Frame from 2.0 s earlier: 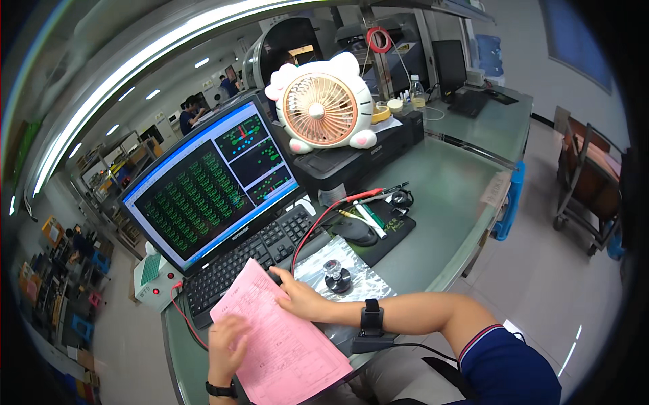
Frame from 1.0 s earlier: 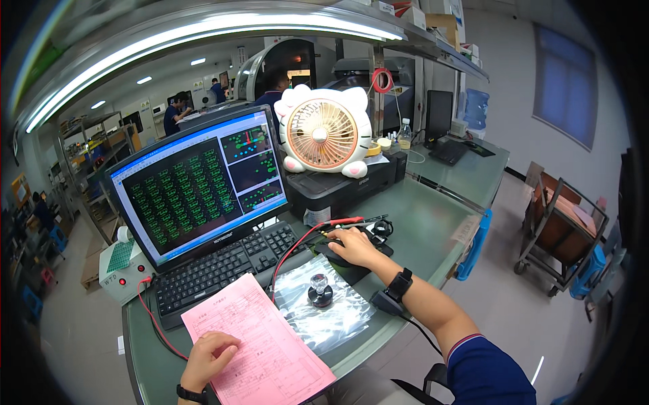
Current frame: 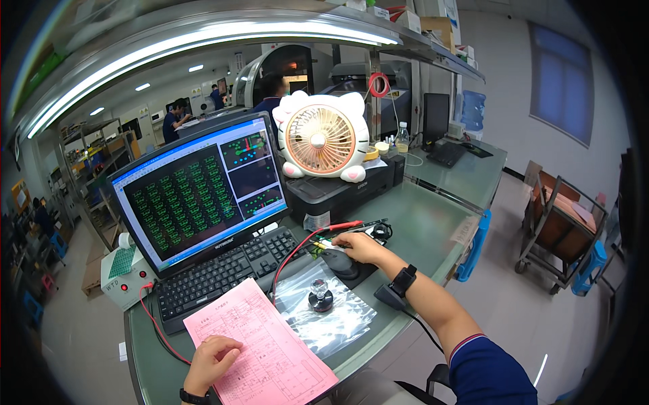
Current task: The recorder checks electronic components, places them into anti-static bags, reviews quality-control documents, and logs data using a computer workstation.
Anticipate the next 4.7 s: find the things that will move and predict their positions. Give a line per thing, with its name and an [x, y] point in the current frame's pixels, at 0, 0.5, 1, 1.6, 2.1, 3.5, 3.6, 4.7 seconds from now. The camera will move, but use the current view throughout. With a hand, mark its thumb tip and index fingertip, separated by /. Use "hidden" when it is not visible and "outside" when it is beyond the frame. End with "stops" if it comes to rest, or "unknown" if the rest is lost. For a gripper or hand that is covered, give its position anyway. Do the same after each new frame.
black wristwatch: [381, 232] [378, 232] [391, 231] [397, 229] stops
white pen: [333, 245] [341, 252] [341, 252] [340, 245] [336, 243] [357, 241] stops
right hand: [347, 251]/[336, 244] [371, 243]/[375, 220] [388, 243]/[384, 223] [352, 250]/[348, 243] [352, 253]/[355, 248] [335, 270]/[329, 248] [335, 270]/[330, 247] [340, 270]/[333, 255]

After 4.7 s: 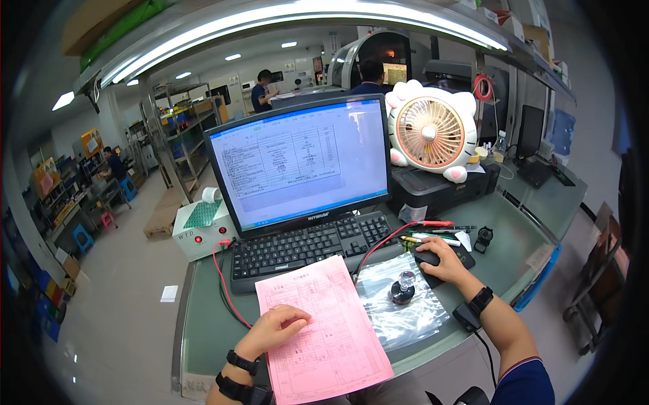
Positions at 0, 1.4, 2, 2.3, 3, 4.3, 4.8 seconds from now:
left hand: [304, 324]/[308, 319] [307, 325]/[311, 319] [261, 298]/[261, 296] [268, 313]/[260, 301] [282, 335]/[258, 297] [282, 323]/[280, 320] [282, 322]/[282, 318]

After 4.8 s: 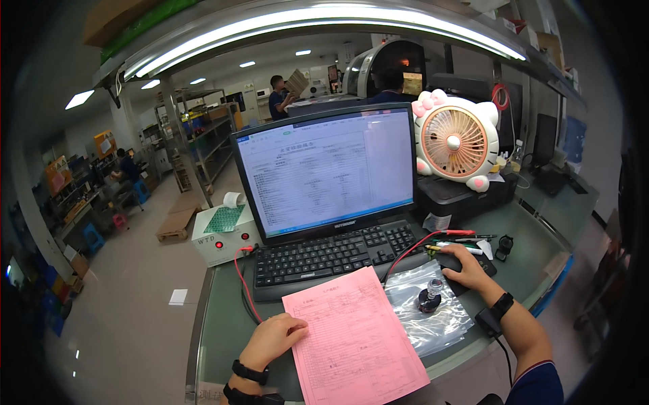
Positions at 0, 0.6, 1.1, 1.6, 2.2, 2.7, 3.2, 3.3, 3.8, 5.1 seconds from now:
left hand: [306, 331]/[306, 327] [301, 333]/[299, 326] [307, 332]/[305, 325] [297, 331]/[300, 323] [292, 328]/[297, 316] unknown

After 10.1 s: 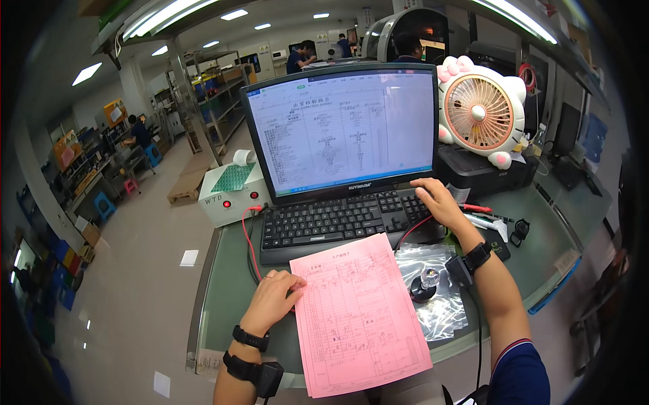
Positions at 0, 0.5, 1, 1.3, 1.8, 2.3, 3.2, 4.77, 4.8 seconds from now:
right hand: [418, 191]/[413, 184] [428, 195]/[422, 192] [440, 206]/[435, 204] [446, 214]/[442, 215] [441, 209]/[436, 212] [426, 213]/[414, 214] [429, 215]/[418, 216] [464, 247]/[461, 221] [464, 247]/[461, 221]

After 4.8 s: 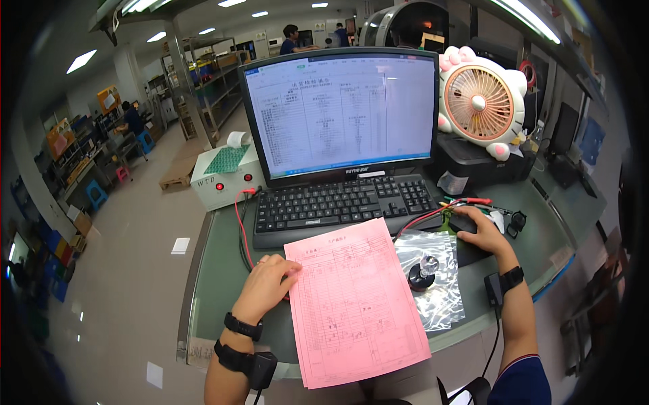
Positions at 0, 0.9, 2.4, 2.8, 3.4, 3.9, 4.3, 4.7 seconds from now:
right hand: [460, 237]/[458, 211] [461, 240]/[458, 212] [461, 240]/[455, 224] unknown

